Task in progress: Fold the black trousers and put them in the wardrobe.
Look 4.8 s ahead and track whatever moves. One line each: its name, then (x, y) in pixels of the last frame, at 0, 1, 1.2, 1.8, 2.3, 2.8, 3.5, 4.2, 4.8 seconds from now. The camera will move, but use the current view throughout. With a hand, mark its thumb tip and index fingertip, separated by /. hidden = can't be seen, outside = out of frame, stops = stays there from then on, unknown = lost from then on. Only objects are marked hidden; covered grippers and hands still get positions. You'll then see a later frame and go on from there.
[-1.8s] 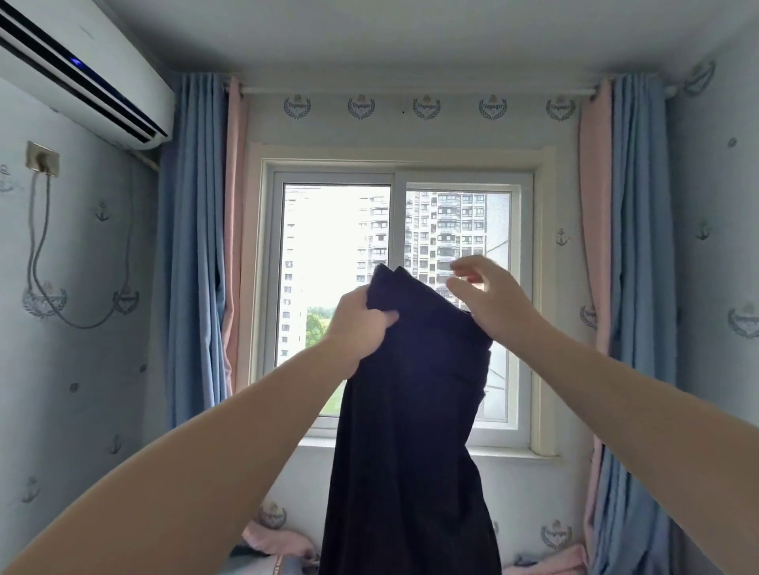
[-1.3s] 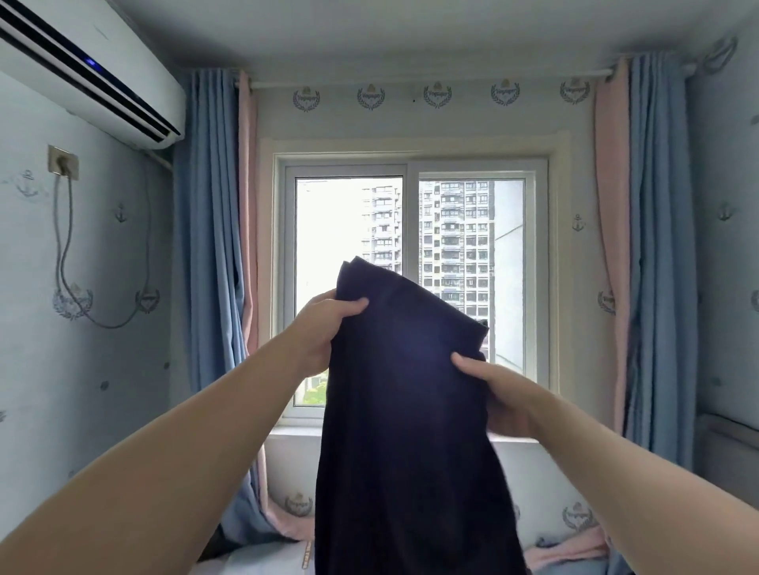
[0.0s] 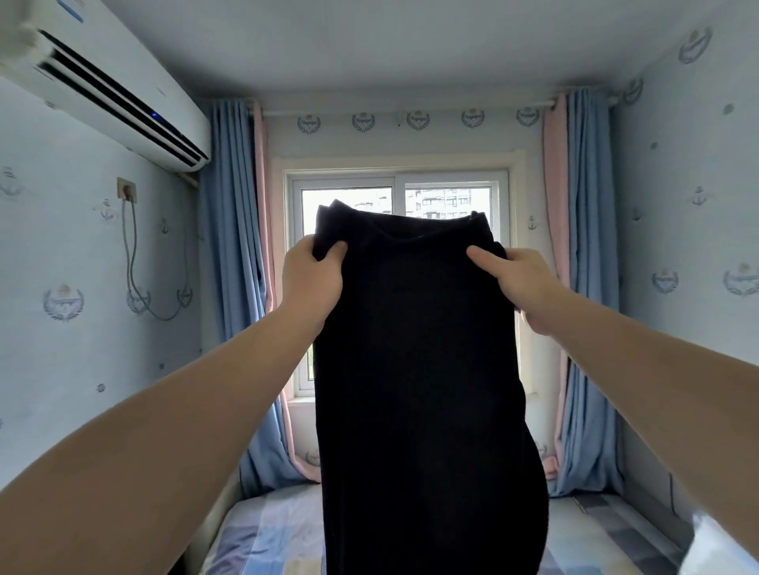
black trousers: (425, 409) outside outside outside outside outside outside outside outside
left hand: (337, 239)/(342, 236) (283, 483)/(286, 485) (279, 525)/(279, 531) (282, 568)/outside outside outside outside outside outside
right hand: (469, 247)/(468, 259) (369, 483)/(371, 493) (352, 524)/(354, 532) (345, 562)/(343, 569) outside outside outside outside outside

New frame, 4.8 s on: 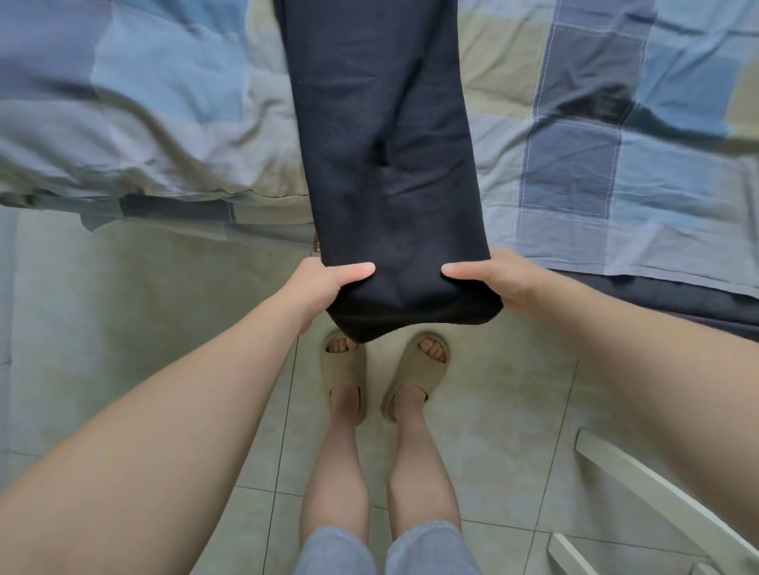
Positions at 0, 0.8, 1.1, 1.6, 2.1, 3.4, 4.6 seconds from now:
black trousers: (389, 154) (377, 90) (341, 118) (333, 293) (330, 193) (363, 88) (350, 36)
left hand: (376, 268)/(360, 260) (236, 434)/(247, 445) (125, 566)/outside outside outside outside (294, 139)/(264, 152)
right hand: (441, 273)/(441, 267) (478, 427)/(478, 422) outside outside outside outside (386, 133)/(415, 168)

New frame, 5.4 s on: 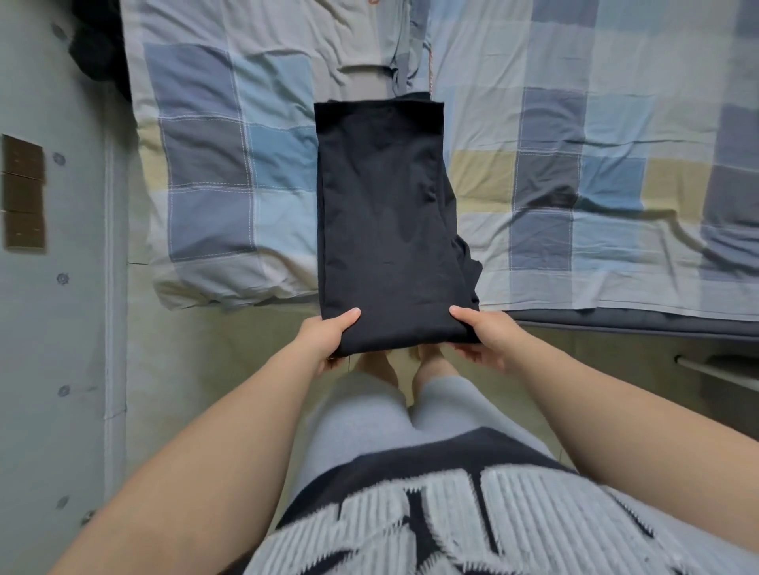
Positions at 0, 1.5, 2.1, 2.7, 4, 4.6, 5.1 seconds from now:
black trousers: (389, 228) (384, 186) (384, 186) (384, 190) (671, 190) outside outside
left hand: (359, 311)/(350, 320) (356, 164)/(331, 130) (362, 181)/(327, 149) (356, 177)/(353, 179) (615, 64)/(590, 64) outside unknown
right hand: (448, 311)/(450, 317) (398, 158)/(412, 120) (406, 183)/(423, 144) (417, 178)/(418, 177) outside outside outside

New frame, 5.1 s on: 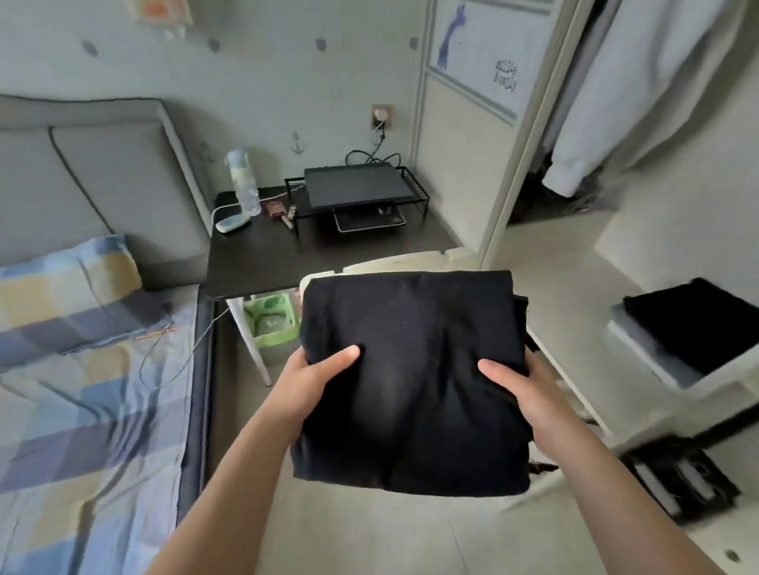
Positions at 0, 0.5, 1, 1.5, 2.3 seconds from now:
black trousers: (412, 382) (534, 284) (603, 252) (646, 265) (725, 309)
left hand: (361, 349)/(352, 338) (514, 242)/(511, 238) (603, 212)/(598, 209) (647, 230)/(637, 235) (713, 284)/(720, 261)
right hand: (476, 364)/(483, 336) (596, 295)/(611, 290) (673, 262)/(683, 277) (721, 263)/(724, 287) outside

